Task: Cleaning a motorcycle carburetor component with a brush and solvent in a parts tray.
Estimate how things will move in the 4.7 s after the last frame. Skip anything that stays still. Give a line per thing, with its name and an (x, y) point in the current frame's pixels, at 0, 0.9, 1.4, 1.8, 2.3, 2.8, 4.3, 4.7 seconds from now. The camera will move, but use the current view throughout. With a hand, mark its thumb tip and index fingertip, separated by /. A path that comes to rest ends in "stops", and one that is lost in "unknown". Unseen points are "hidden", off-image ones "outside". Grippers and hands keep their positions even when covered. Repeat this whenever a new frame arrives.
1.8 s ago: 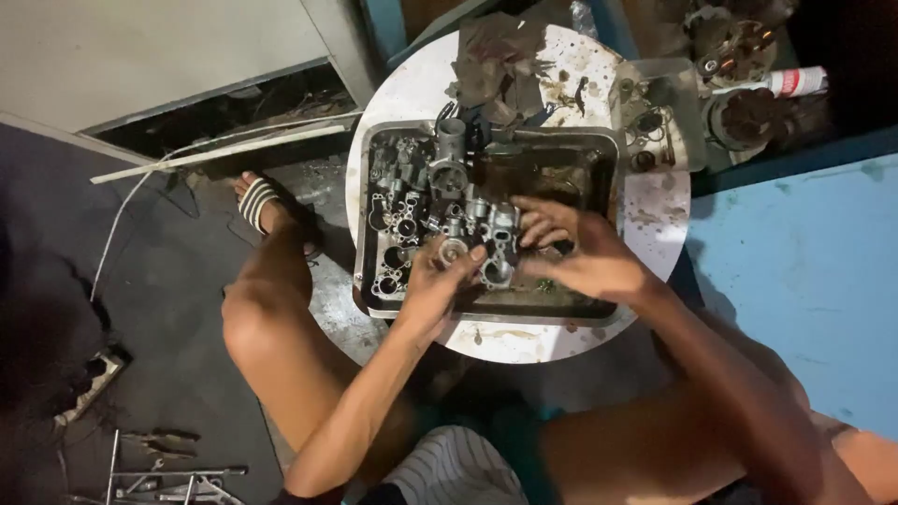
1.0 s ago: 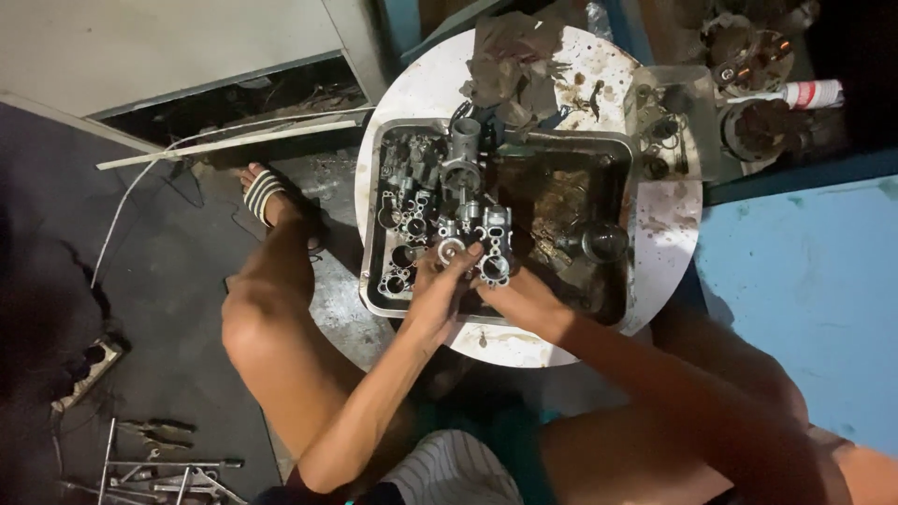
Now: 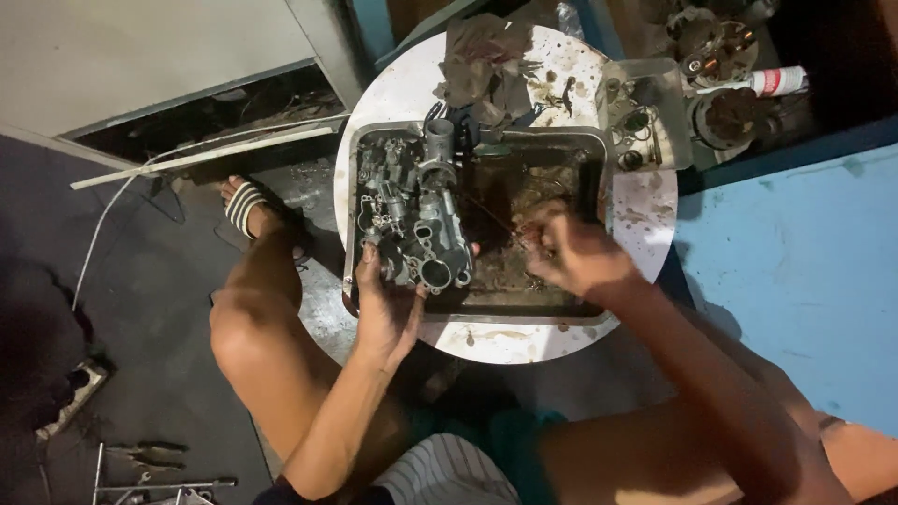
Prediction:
grey metal carburetor body: (425, 252) (469, 252) (472, 250) (467, 252) (468, 252) (471, 254) (479, 267) (477, 265)
paintbrush with orange handle: (544, 241) (622, 225) (622, 227) (608, 236) (590, 240) (594, 233) (531, 248) (547, 239)
left hand: (364, 249)/(397, 237) (427, 230)/(445, 228) (432, 228)/(451, 224) (426, 232)/(444, 231) (428, 236)/(448, 230) (441, 239)/(456, 241) (438, 235)/(467, 238) (435, 237)/(464, 247)
right hand: (539, 266)/(548, 233) (603, 242)/(614, 219) (603, 231)/(609, 223) (600, 243)/(588, 224) (576, 245)/(568, 240) (582, 235)/(588, 232) (517, 257)/(524, 244) (535, 245)/(541, 233)

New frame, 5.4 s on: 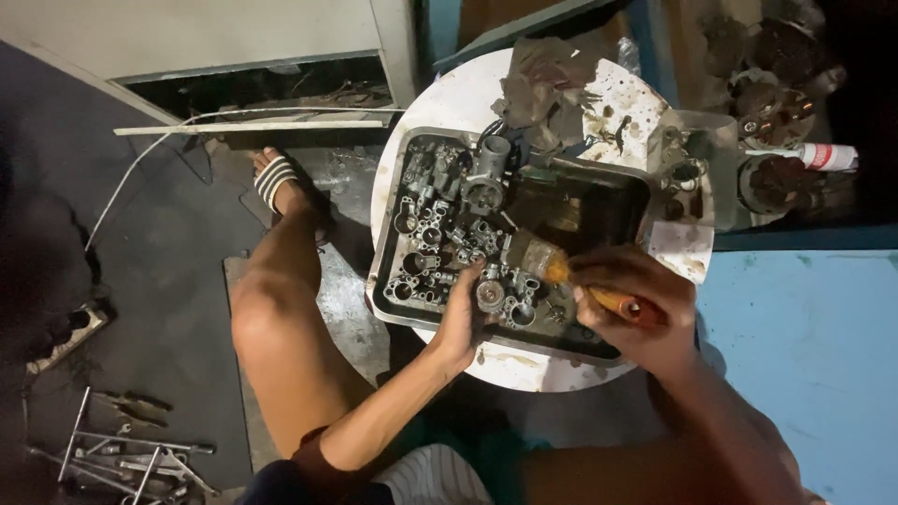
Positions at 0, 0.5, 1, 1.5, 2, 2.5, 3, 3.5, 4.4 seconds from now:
paintbrush with orange handle: (582, 281) (582, 284) (583, 287) (583, 296) (595, 285) (576, 298) (588, 281) (573, 294) (574, 292)
left hand: (483, 253)/(500, 267) (489, 256)/(495, 267) (485, 260)/(498, 268) (488, 255)/(502, 267) (482, 254)/(499, 266) (481, 254)/(501, 269) (484, 260)/(500, 272) (488, 251)/(505, 273) (529, 289)/(507, 286)
right hand: (572, 296)/(575, 278) (572, 299)/(574, 282) (574, 304)/(576, 281) (573, 317)/(579, 296) (578, 299)/(589, 292) (555, 304)/(558, 299) (570, 298)/(579, 286) (560, 288)/(555, 287) (549, 293)/(558, 288)

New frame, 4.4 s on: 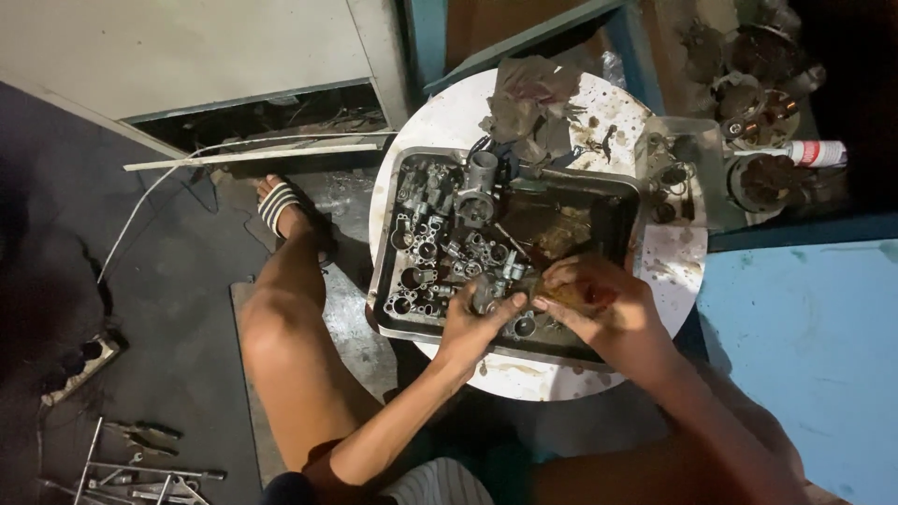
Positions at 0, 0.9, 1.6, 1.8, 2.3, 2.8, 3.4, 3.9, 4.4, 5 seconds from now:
grey metal carburetor body: (504, 295) (498, 299) (510, 304) (508, 304) (502, 313) (499, 314) (511, 333) (536, 328) (563, 328) (561, 310)
paintbrush with orange handle: (563, 295) (552, 304) (601, 296) (581, 318) (580, 349) (572, 362) (610, 382) (624, 386) (660, 390) (635, 385)
left hand: (522, 295)/(501, 294) (503, 287)/(481, 291) (526, 297)/(493, 289) (517, 294)/(485, 294) (503, 278)/(488, 293) (500, 278)/(480, 291) (503, 315)/(486, 304) (527, 299)/(500, 297) (551, 298)/(533, 302) (554, 274)/(528, 284)
right hand: (538, 297)/(547, 291) (522, 311)/(531, 295) (556, 307)/(585, 302) (560, 311)/(582, 306) (550, 339)/(564, 341) (552, 356)/(555, 342) (583, 391)/(596, 372) (585, 393)/(606, 366) (628, 379)/(637, 370) (599, 385)/(620, 358)

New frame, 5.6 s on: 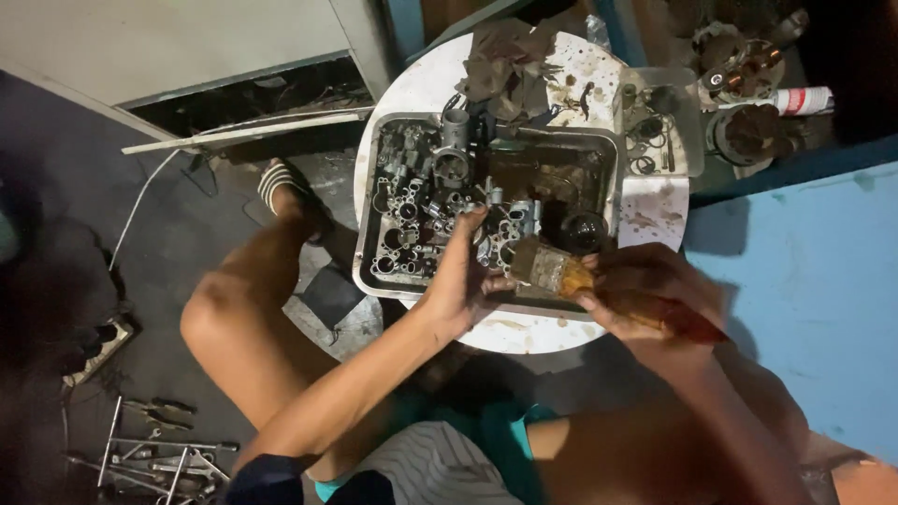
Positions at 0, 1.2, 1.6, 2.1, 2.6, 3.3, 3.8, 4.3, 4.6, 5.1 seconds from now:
grey metal carburetor body: (505, 236) (479, 223) (484, 225) (487, 227) (493, 233) (503, 235) (503, 241) (511, 243) (510, 247) (509, 251)
paintbrush with orange handle: (610, 292) (582, 212) (589, 214) (607, 208) (606, 202) (602, 218) (601, 230) (612, 225) (592, 228) (580, 237)
left hand: (477, 197)/(484, 214) (455, 194)/(478, 201) (459, 197)/(476, 203) (459, 206)/(473, 213) (502, 231)/(485, 231) (530, 260)/(507, 230) (524, 266)/(506, 228) (519, 274)/(497, 222) (519, 287)/(495, 228) (510, 279)/(488, 224)
right hand: (570, 299)/(591, 272) (550, 214)/(566, 198) (556, 214)/(575, 207) (577, 209)/(604, 204) (576, 194)/(598, 200) (564, 204)/(589, 208) (561, 213)/(584, 213) (558, 220)/(580, 219) (550, 228)/(572, 225) (553, 237)/(574, 223)

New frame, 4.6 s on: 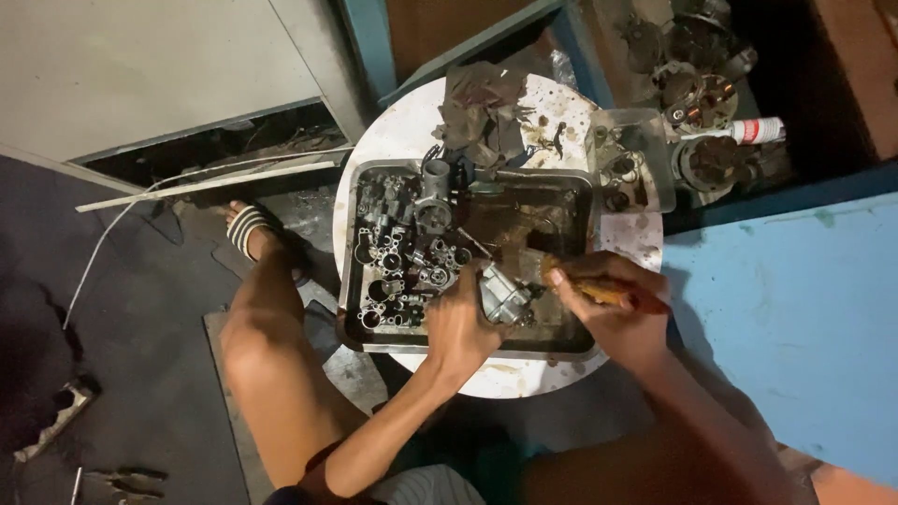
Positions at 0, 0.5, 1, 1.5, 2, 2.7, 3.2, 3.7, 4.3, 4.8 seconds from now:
paintbrush with orange handle: (584, 282) (573, 290) (591, 283) (590, 280) (584, 293) (591, 275) (585, 279) (592, 276) (590, 274) (609, 263)
left hand: (512, 336)/(485, 277) (501, 326)/(477, 273) (502, 330)/(479, 275) (506, 328)/(478, 273) (497, 321)/(471, 271) (501, 324)/(472, 271) (510, 306)/(473, 263) (505, 301)/(493, 274) (495, 268)/(488, 271) (501, 281)/(487, 270)
right hand: (542, 283)/(564, 279) (545, 290)/(565, 276) (552, 286)/(570, 276) (551, 282)/(567, 275) (543, 287)/(557, 285) (548, 266)/(579, 266) (562, 264)/(591, 260) (562, 275)/(580, 267) (555, 271)/(582, 262) (559, 259)/(588, 252)

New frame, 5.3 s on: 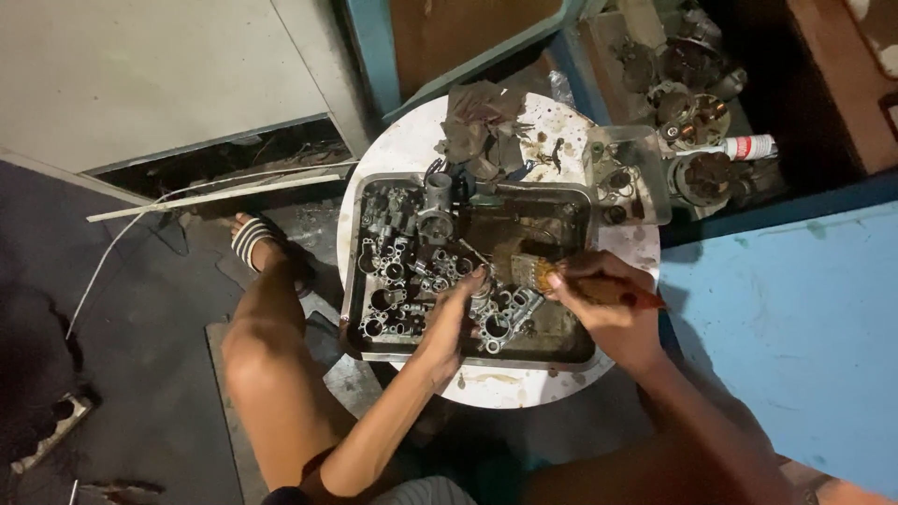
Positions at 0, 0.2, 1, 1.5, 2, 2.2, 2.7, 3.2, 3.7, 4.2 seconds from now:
grey metal carburetor body: (501, 309) (504, 305) (501, 307) (497, 304) (492, 298) (492, 297) stops
paintbrush with orange handle: (578, 283) (610, 271) (583, 270) (601, 265) (581, 278) (601, 265) (584, 271) (598, 261) (589, 270) (579, 277)
left hand: (483, 271)/(473, 294) (486, 278)/(474, 292) (521, 312)/(499, 277) (523, 320)/(497, 285) (503, 289)/(482, 270) (498, 285)/(481, 271) (479, 276)/(474, 271) (500, 292)/(476, 265) (518, 306)/(485, 267) (523, 314)/(487, 273)
right hand: (568, 277)/(568, 255) (569, 269)/(581, 252) (568, 259)/(589, 258) (578, 258)/(596, 255) (551, 271)/(576, 267) (573, 261)/(605, 254) (568, 261)/(594, 255) (578, 253)/(598, 254) (574, 263)/(599, 264) (550, 273)/(572, 274)

